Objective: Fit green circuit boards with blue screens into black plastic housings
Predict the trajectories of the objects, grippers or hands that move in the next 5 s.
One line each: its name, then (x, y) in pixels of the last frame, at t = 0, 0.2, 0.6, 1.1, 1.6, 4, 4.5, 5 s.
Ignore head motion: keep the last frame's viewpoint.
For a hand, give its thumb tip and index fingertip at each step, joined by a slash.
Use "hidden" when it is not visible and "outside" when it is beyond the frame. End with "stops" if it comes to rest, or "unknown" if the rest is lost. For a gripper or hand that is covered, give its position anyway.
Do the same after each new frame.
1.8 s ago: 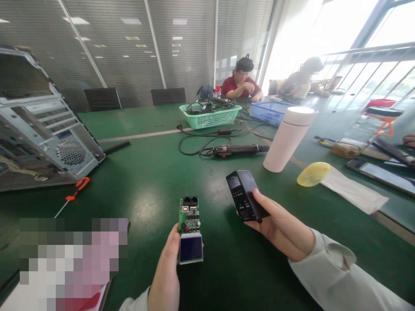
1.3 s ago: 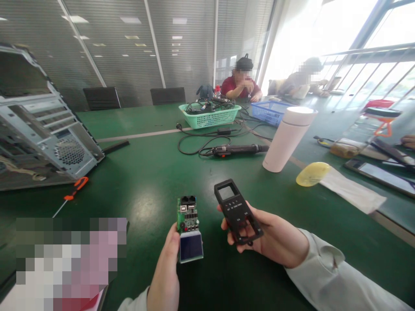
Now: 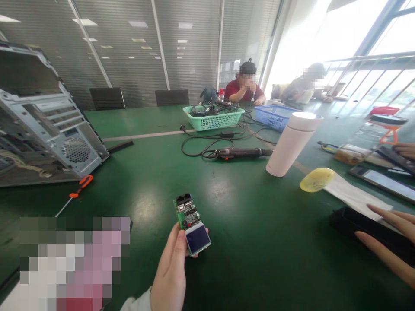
green circuit board with blue screen: (191, 225) (191, 225) (212, 233) (217, 246) (224, 229) hidden hidden (321, 215)
black plastic housing: (355, 232) (372, 234) (372, 234) (372, 234) (372, 234) (372, 234) (340, 225) (322, 220)
left hand: (183, 228)/(190, 223) (182, 227)/(189, 220) (210, 244)/(202, 226) (209, 254)/(211, 231) (200, 248)/(201, 219) (200, 249)/(211, 242) (200, 250)/(210, 240) (199, 251)/(210, 237)

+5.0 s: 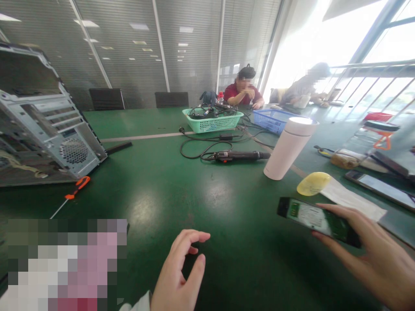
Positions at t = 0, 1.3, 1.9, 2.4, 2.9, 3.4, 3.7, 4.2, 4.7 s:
green circuit board with blue screen: (317, 219) (235, 214) (229, 217) (223, 243) (229, 247) (224, 256) (224, 260) (201, 252) hidden
black plastic housing: (318, 224) (237, 218) (227, 222) (228, 245) (247, 244) (250, 248) (250, 252) (249, 268) (251, 208)
left hand: (196, 254)/(207, 241) (196, 251)/(199, 221) (194, 249)/(192, 219) (206, 252)/(205, 234) (210, 258)/(213, 254) (200, 253)/(213, 245) (212, 268)/(215, 250) (188, 248)/(197, 245) unknown
right hand: (317, 229)/(316, 209) (241, 214)/(226, 228) (230, 232)/(229, 216) (225, 263)/(227, 227) (234, 248)/(232, 219) (232, 252)/(224, 222) (234, 257)/(225, 224) (233, 253)/(221, 224) (253, 190)/(249, 208)

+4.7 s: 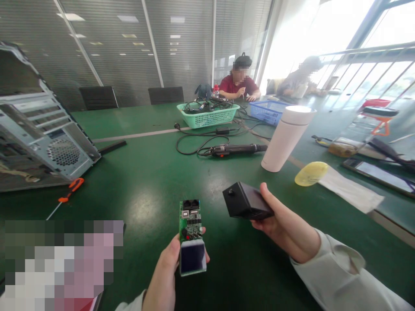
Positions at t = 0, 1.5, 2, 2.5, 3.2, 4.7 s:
green circuit board with blue screen: hidden (193, 236) (199, 240) (201, 243) (206, 246) (220, 234)
black plastic housing: (248, 202) (274, 203) (303, 211) (374, 233) stops
right hand: (249, 184)/(246, 202) (275, 211)/(273, 190) unknown

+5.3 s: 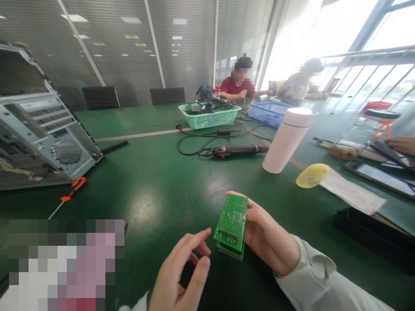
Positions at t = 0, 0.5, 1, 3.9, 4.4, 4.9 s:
green circuit board with blue screen: (231, 225) (240, 206) (228, 211) hidden hidden (325, 220)
black plastic housing: (375, 236) (375, 236) (375, 236) (375, 236) (375, 236) (323, 224)
left hand: (204, 256)/(213, 233) (204, 255)/(216, 237) (203, 257)/(212, 227) (196, 253)/(205, 233) (194, 250)/(192, 223) (193, 246)/(193, 222)
right hand: (234, 211)/(226, 196) (240, 196)/(230, 197) (235, 200)/(235, 204) unknown

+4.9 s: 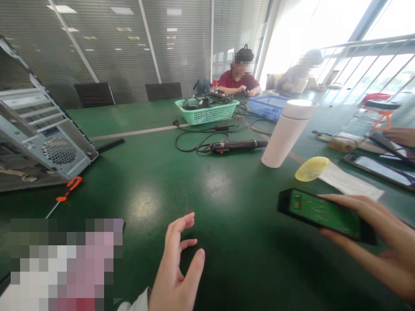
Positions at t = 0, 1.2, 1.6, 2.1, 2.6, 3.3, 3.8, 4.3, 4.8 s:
green circuit board with blue screen: (325, 213) (224, 223) (224, 222) (222, 208) (220, 223) (220, 232) (209, 236) (208, 231) (190, 216)
black plastic housing: (325, 218) (226, 219) (226, 223) (224, 220) (231, 223) (234, 226) (242, 238) (244, 241) (244, 206)
left hand: (193, 243)/(192, 219) (197, 251)/(194, 217) (200, 253)/(193, 215) (193, 241)/(193, 221) (209, 250)/(206, 238) (209, 250)/(208, 253) (192, 237)/(200, 226) (188, 238)/(191, 228) (195, 219)/(199, 225)
right hand: (309, 229)/(302, 203) (227, 203)/(227, 225) (225, 204)/(228, 251) (223, 221)/(222, 207) (228, 225)/(227, 180) (226, 225)/(220, 200) (228, 222)/(218, 201) (232, 229)/(217, 204) (246, 183)/(245, 181)

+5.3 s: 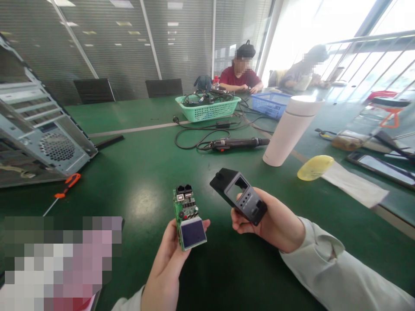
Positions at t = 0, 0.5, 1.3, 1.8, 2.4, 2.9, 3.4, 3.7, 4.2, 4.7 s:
green circuit board with blue screen: (189, 217) (188, 218) (190, 219) (196, 222) (204, 229) (216, 240) (218, 238) (218, 236) stops
black plastic housing: (239, 196) (229, 199) (292, 212) (389, 232) stops
left hand: (191, 231)/(193, 220) (191, 231)/(193, 214) (191, 233)/(194, 215) (195, 237)/(195, 217) (204, 241)/(205, 224) (213, 250)/(213, 227) (209, 249)/(211, 224) (204, 248)/(208, 222) (212, 260)/(206, 222) (212, 263)/(209, 225)
right hand: (239, 189)/(232, 205) (233, 192)/(217, 215) unknown

